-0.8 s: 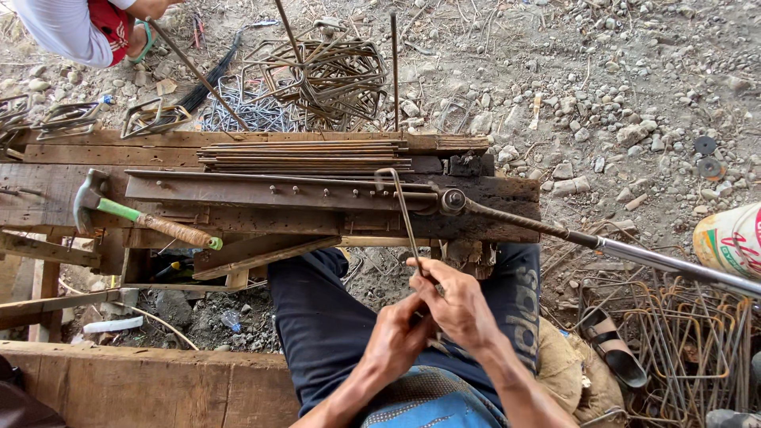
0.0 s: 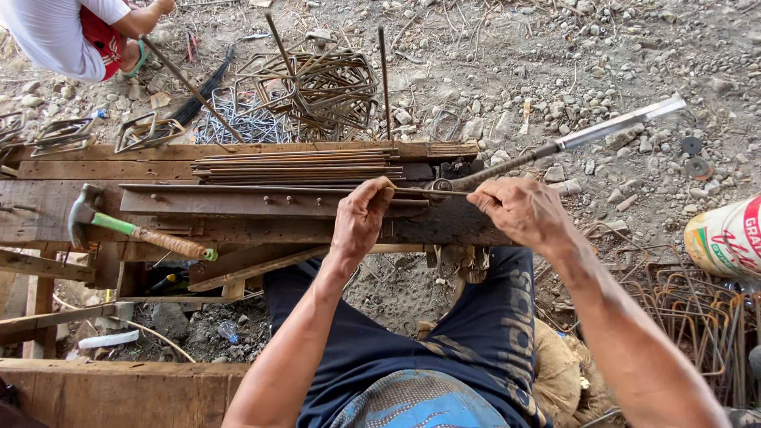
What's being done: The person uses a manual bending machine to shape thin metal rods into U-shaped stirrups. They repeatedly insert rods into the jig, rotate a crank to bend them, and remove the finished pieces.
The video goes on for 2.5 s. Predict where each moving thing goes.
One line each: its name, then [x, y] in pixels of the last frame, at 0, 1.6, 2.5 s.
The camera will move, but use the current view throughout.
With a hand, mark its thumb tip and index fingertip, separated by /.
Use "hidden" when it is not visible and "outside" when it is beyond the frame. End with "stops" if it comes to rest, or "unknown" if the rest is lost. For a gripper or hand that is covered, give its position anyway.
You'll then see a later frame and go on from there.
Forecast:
thin metal rod with a bent end: [430, 191] [440, 201] [458, 207]
left hand: [390, 193]/[395, 190] [384, 229]/[384, 207] [382, 233]/[380, 210]
right hand: [476, 200]/[481, 206] [466, 202]/[473, 214] [554, 150]/[559, 153]

